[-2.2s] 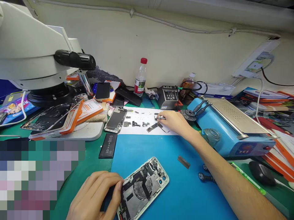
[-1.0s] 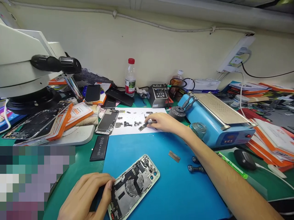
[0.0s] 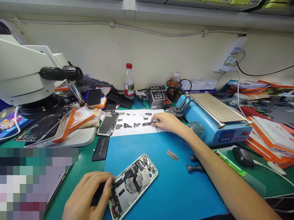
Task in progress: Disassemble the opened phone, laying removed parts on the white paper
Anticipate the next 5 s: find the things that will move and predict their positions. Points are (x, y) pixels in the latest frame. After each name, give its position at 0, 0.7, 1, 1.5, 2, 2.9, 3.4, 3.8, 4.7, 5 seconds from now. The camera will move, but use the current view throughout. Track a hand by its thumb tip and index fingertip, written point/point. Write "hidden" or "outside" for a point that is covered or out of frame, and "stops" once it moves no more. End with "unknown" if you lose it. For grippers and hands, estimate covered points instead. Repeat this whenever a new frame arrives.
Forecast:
gray precision screwdriver: (156, 120) (167, 111) (165, 112) (164, 113) (164, 114) (163, 115) stops
right hand: (151, 125)/(151, 120) (162, 111)/(159, 112) (161, 113)/(159, 111) (158, 117)/(159, 112) (165, 115)/(158, 114) (164, 116)/(158, 115) stops

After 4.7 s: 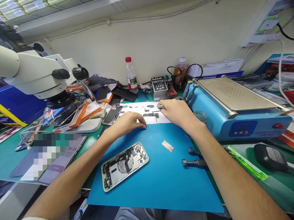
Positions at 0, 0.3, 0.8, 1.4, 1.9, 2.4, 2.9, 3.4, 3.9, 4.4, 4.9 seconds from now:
opened light green phone housing: (124, 166) (124, 166) (124, 166) (124, 166) (124, 166) (124, 166) (124, 166) (124, 166) (124, 166) (126, 165) (119, 157)
gray precision screwdriver: (162, 107) (162, 107) (162, 107) (162, 107) (162, 107) (162, 107) (161, 107) (162, 106) (165, 101) (183, 106) (166, 146)
black charging port flex cable: hidden hidden hidden hidden hidden hidden hidden hidden hidden (111, 175) (104, 161)
left hand: (144, 124)/(145, 126) (147, 126)/(148, 127) (147, 120)/(144, 119) (145, 119)/(145, 120) (143, 117)/(145, 118) (148, 125)/(149, 126) (147, 118)/(147, 119) (148, 118)/(148, 120) (128, 110)/(130, 114) (116, 181)/(113, 149) (108, 166)/(110, 146)
right hand: (163, 107)/(159, 108) (163, 107)/(159, 108) (163, 107)/(159, 108) (163, 107)/(159, 107) (162, 107)/(159, 107) (163, 107)/(159, 107) (164, 108)/(159, 108) (164, 107)/(159, 108) (164, 102)/(160, 98) (175, 97)/(189, 69) (158, 148)/(168, 134)

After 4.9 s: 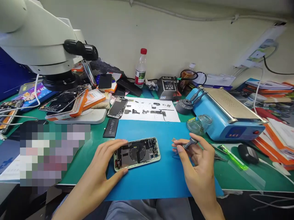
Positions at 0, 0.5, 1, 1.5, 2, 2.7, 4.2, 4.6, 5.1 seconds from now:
opened light green phone housing: (137, 153) (137, 154) (137, 153) (138, 151) (137, 151) (144, 156) (150, 152) stops
gray precision screwdriver: (188, 145) (185, 146) (183, 145) (184, 145) (188, 146) (209, 143) (205, 148) stops
metal tweezers: (220, 158) (220, 158) (220, 158) (220, 158) (220, 158) (220, 158) (220, 158) (220, 158) (222, 147)
black charging port flex cable: (120, 157) (120, 155) (120, 155) (120, 153) (122, 159) hidden (148, 167) (152, 168) (152, 168)
left hand: (123, 162)/(126, 142) (123, 160)/(126, 140) (123, 161)/(125, 139) (124, 162)/(123, 135) (127, 163)/(126, 137) (145, 175)/(147, 148) (139, 178)/(147, 172) (131, 181)/(147, 174) (147, 176)/(149, 169)
right hand: (180, 146)/(189, 134) (181, 149)/(190, 133) (178, 148)/(188, 135) (177, 146)/(188, 135) (186, 146)/(197, 131) (215, 146)/(207, 142) (162, 179)/(151, 172) (185, 170)/(172, 162) (208, 142)/(202, 139)

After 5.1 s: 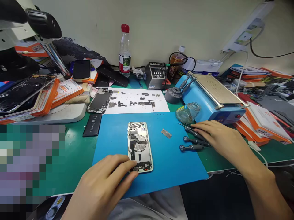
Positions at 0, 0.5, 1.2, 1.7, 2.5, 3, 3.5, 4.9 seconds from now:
metal tweezers: (204, 128) (214, 124) (160, 163) (159, 163) (157, 163) (157, 162) (157, 162) (200, 143)
left hand: (134, 173)/(137, 164) (140, 168)/(144, 159) (140, 169)/(146, 168) (141, 168)/(144, 164) (141, 169)/(142, 162) (141, 171)/(142, 163) (140, 170)/(142, 163) (128, 168)/(133, 147)
right hand: (197, 129)/(191, 126) (206, 130)/(198, 124) (161, 160)/(165, 170) unknown

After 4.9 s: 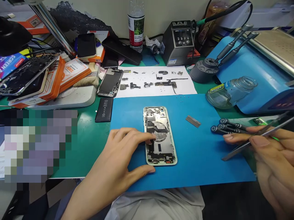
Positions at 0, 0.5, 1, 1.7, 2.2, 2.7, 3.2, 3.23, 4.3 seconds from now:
metal tweezers: (258, 138) (198, 131) (174, 129) (169, 128) (172, 130) (174, 130) (171, 130) (171, 130) (188, 140)
left hand: (147, 160)/(153, 138) (148, 159)/(153, 140) (150, 160)/(153, 140) (152, 162)/(152, 139) (153, 161)/(153, 137) (153, 162)/(153, 140) stops
right hand: (246, 135)/(246, 131) (194, 128)/(194, 128) (169, 123)/(170, 133) (160, 127)/(166, 135) (165, 129)/(168, 138) (164, 130)/(167, 138) (163, 130)/(163, 141) (164, 130)/(163, 140) (171, 143)/(176, 162)

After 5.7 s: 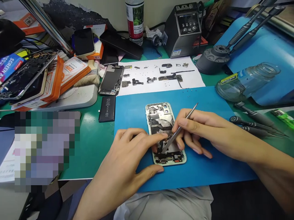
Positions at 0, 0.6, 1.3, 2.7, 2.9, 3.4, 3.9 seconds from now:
metal tweezers: (180, 128) (179, 127) (187, 127) (200, 134) (216, 125) (216, 120) (239, 114)
black charging port flex cable: (165, 156) (165, 156) (164, 158) (160, 158) (160, 168) (160, 174) (151, 163)
left hand: (156, 161)/(165, 137) (156, 159)/(162, 148) (162, 167)/(163, 159) (159, 160)/(161, 162) (155, 162)/(161, 165) (149, 166)/(162, 167) (151, 164)/(157, 165)
right hand: (175, 122)/(175, 132) (172, 126)/(175, 135) (178, 124)/(175, 137) (199, 123)/(187, 135) (217, 110)/(199, 125) (221, 105)/(200, 120) (247, 94)/(227, 115)

